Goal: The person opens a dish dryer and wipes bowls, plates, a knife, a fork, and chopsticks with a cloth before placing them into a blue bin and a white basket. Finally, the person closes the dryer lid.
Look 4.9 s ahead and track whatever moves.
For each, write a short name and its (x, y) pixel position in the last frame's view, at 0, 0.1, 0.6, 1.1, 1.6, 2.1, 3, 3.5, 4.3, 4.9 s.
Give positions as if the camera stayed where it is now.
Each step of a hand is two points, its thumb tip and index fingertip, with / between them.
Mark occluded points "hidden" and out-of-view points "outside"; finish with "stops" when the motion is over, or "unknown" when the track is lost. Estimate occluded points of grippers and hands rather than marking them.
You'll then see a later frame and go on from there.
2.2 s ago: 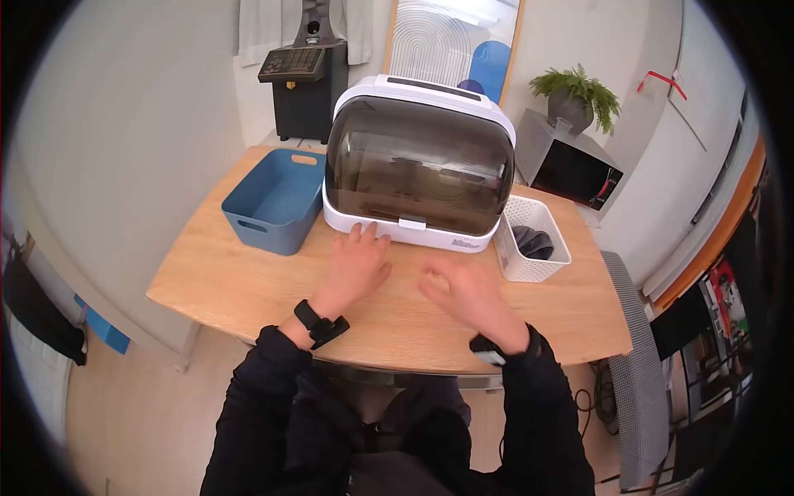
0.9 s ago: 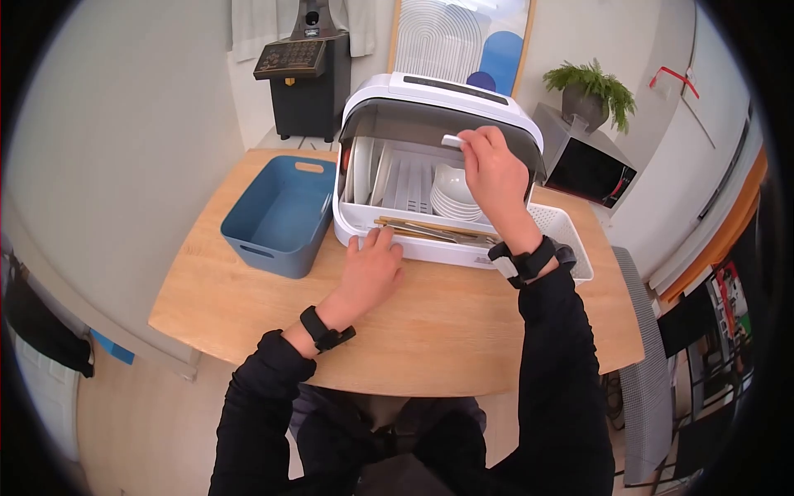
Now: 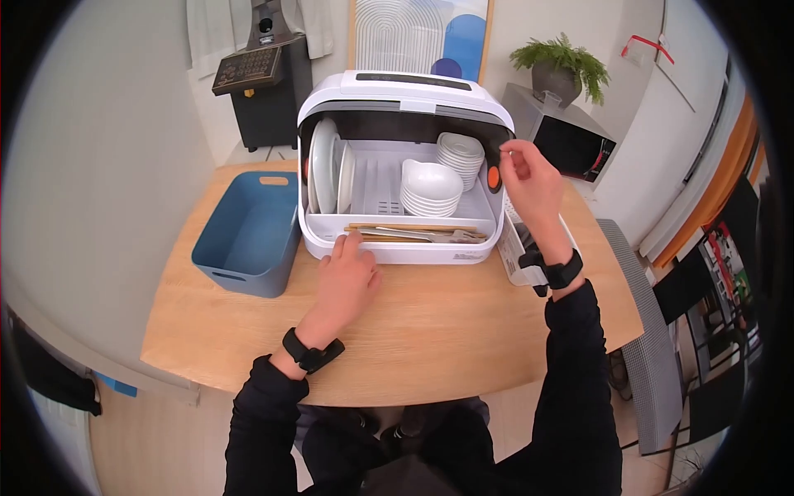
gray cloth: (525, 238) (525, 238) (542, 228) (445, 216) (417, 222) (428, 221) (438, 220) (427, 235) (442, 266) (439, 245)
left hand: (376, 274)/(368, 269) (376, 276)/(369, 270) (377, 277)/(371, 263) (439, 217)/(428, 169) (413, 198)/(394, 173) (406, 198)/(409, 191) (411, 213)/(406, 199) (403, 196)/(395, 177) (433, 238)/(418, 217) (432, 237)/(422, 207)
right hand: (503, 158)/(507, 146) (535, 190)/(536, 176) (555, 217)/(548, 205) (466, 195)/(456, 185) (441, 200)/(430, 182) (447, 182)/(439, 182) (456, 199)/(464, 179) (455, 240)/(450, 199) (456, 213)/(441, 224) (459, 220)/(439, 209)

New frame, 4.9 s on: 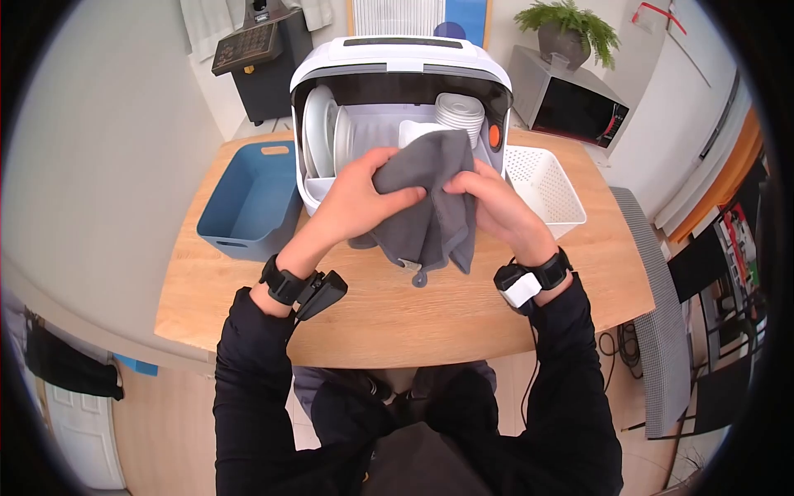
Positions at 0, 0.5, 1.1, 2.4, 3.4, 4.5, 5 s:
gray cloth: (424, 201) (495, 172) (529, 168) (414, 151) (446, 105) (447, 119) (445, 124)
white bowl with tab handle: (423, 131) (423, 131) (433, 138) hidden (405, 113) (417, 100) (408, 119)
left hand: (418, 193)/(409, 164) (408, 139)/(399, 131) (411, 122)/(404, 115) (381, 147)/(392, 135) (373, 141)/(371, 126) (388, 134)/(390, 130) (375, 139)/(373, 120)
right hand: (443, 175)/(427, 166) (516, 178)/(510, 161) (551, 175)/(549, 154) (412, 161)/(415, 129) (448, 139)/(454, 107) (443, 123)/(444, 108) (442, 134)/(449, 107)

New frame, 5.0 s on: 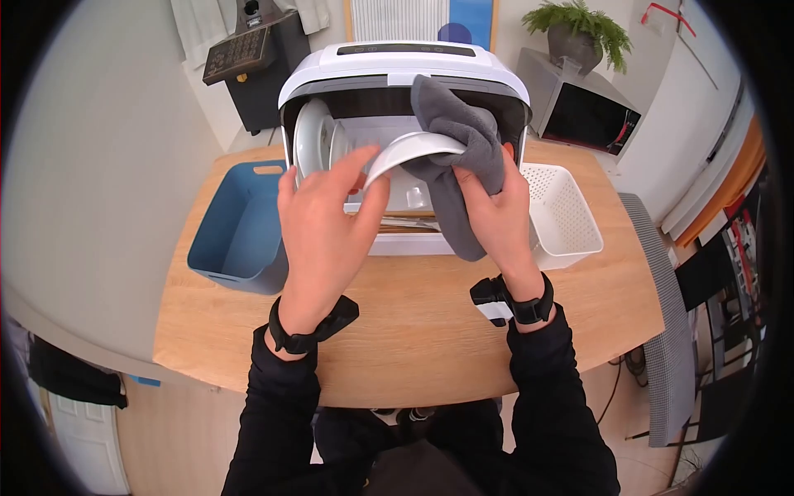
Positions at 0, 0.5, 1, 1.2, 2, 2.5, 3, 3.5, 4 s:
gray cloth: (459, 155) (448, 157) (451, 156) (442, 177) (461, 168) (456, 186) (461, 192) (461, 215) (452, 225)
white bowl with tab handle: (416, 166) (425, 145) (409, 163) (391, 163) (437, 218) (429, 226) (465, 258) (430, 243) (234, 186)
left hand: (375, 177)/(371, 152) (393, 175)/(400, 162) (369, 168)/(367, 151) (350, 159)/(347, 147) (387, 176)/(392, 169) (381, 187)/(392, 176) (421, 214)/(434, 220) (393, 199)/(408, 199) (202, 177)/(198, 166)
right hand: (455, 167)/(464, 133) (439, 163)/(449, 140) (448, 172)/(465, 137) (440, 170)/(462, 149) (477, 158)/(439, 152) (459, 170)/(449, 178) (496, 184)/(461, 173) (448, 170)/(436, 180) (444, 178)/(444, 198)

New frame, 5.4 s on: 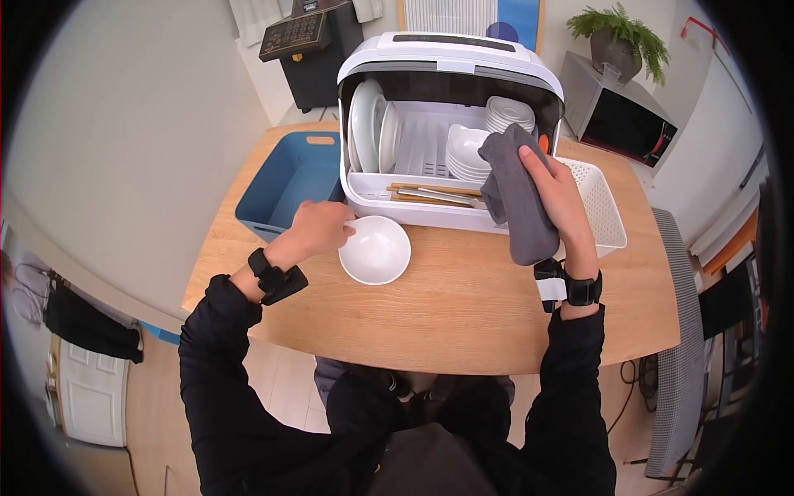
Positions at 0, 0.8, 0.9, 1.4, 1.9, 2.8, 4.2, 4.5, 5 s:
gray cloth: (516, 193) (534, 185) (537, 184) (546, 184) (544, 167) (464, 180) (481, 160) (470, 164) (478, 157)
white bowl with tab handle: (375, 249) (405, 250) stops
white bowl with tab handle: (470, 148) (470, 148) (470, 148) (489, 145) (485, 164) (422, 137) (442, 130) (429, 117) (445, 139)
left hand: (349, 231)/(347, 229) (402, 195)/(389, 192) (433, 168)/(423, 165) (458, 128)/(448, 119) (437, 140)/(429, 125) (419, 134)/(422, 116) (423, 153)/(425, 135) (426, 141)/(424, 114) (424, 162)/(436, 139)
right hand: (523, 146)/(514, 166) (546, 144)/(546, 152) (549, 145)/(553, 153) (561, 146)/(563, 149) (568, 132)/(568, 117) (458, 151)/(464, 132) (485, 146)/(492, 111) (480, 149)/(485, 113) (481, 161)/(476, 121)

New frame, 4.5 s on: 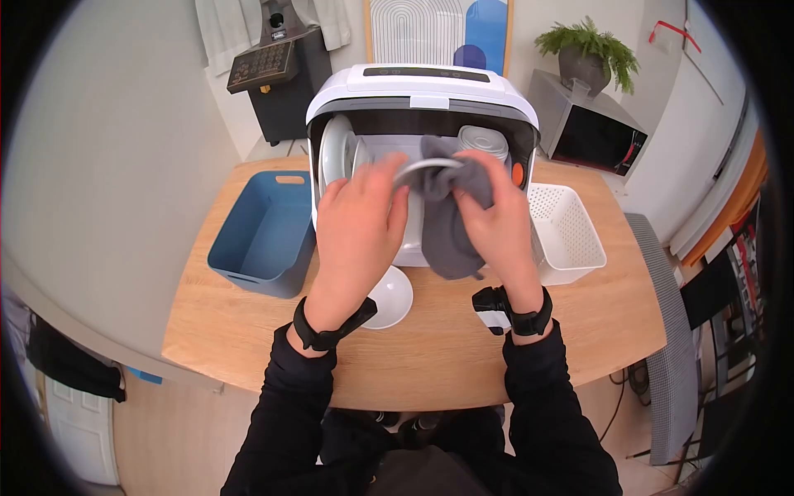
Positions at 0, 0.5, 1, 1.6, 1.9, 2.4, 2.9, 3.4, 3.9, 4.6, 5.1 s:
gray cloth: (448, 208) (455, 201) (454, 212) (499, 157) (471, 157) (478, 186) (458, 188) (443, 197) (458, 192) (490, 226) (506, 207)
white bowl with tab handle: (417, 198) (426, 212) (419, 190) (442, 190) (452, 213) (445, 212) (450, 235) (475, 257) (474, 257) (427, 211) (383, 284)
left hand: (402, 189)/(399, 160) (400, 209)/(411, 184) (395, 180)/(394, 161) (400, 176)/(389, 159) (420, 186)/(408, 178) (406, 178)/(400, 170) (403, 194)/(417, 187) (429, 212)/(444, 203) (430, 207)/(446, 208) (383, 173)/(381, 166) (344, 265)/(344, 246)
right hand: (457, 192)/(462, 154) (458, 203)/(454, 164) (461, 173)/(475, 149) (501, 154)/(508, 124) (505, 153)/(459, 148) (482, 152)/(445, 159) (465, 192)/(444, 174) (474, 178)/(440, 184) (462, 181)/(438, 189) (486, 167)/(461, 170) (528, 152)/(501, 151)

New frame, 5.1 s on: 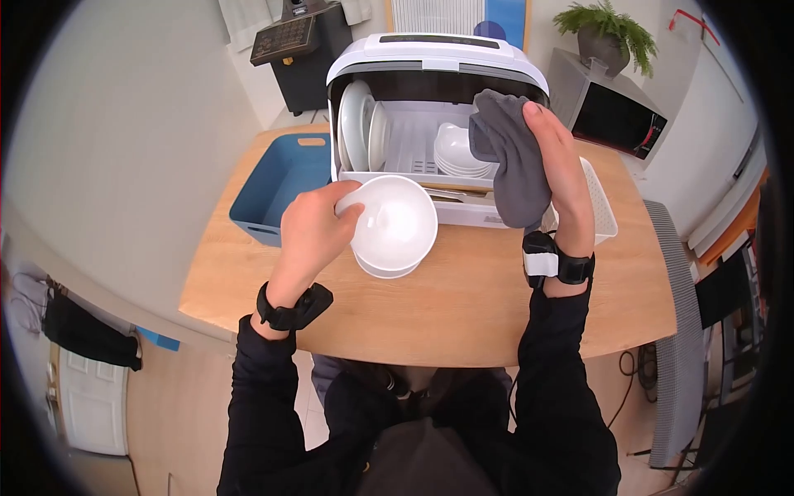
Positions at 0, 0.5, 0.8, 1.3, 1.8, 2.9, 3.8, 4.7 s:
gray cloth: (510, 156) (517, 158) (514, 157) (512, 156) (512, 155) (537, 157) (525, 135) (467, 135)
white bowl with tab handle: (392, 222) (391, 237) (389, 242) (391, 244) (392, 244) (403, 242) stops
white bowl with tab handle: (462, 149) (462, 149) (462, 149) (462, 149) (462, 149) (466, 149) (458, 155) (450, 170)
left hand: (358, 208)/(358, 191) (355, 230)/(356, 219) (355, 235)/(356, 223) (361, 240)/(358, 223) (364, 241)/(356, 228) (452, 133)/(444, 119) (425, 134)/(426, 124) (425, 151)/(433, 137)
right hand: (527, 103)/(505, 106) (534, 104)/(510, 107) (532, 104)/(509, 107) (525, 103)/(505, 105) (523, 104)/(506, 106) (533, 108)/(524, 109) (512, 114)/(516, 102) (458, 150)/(465, 118)

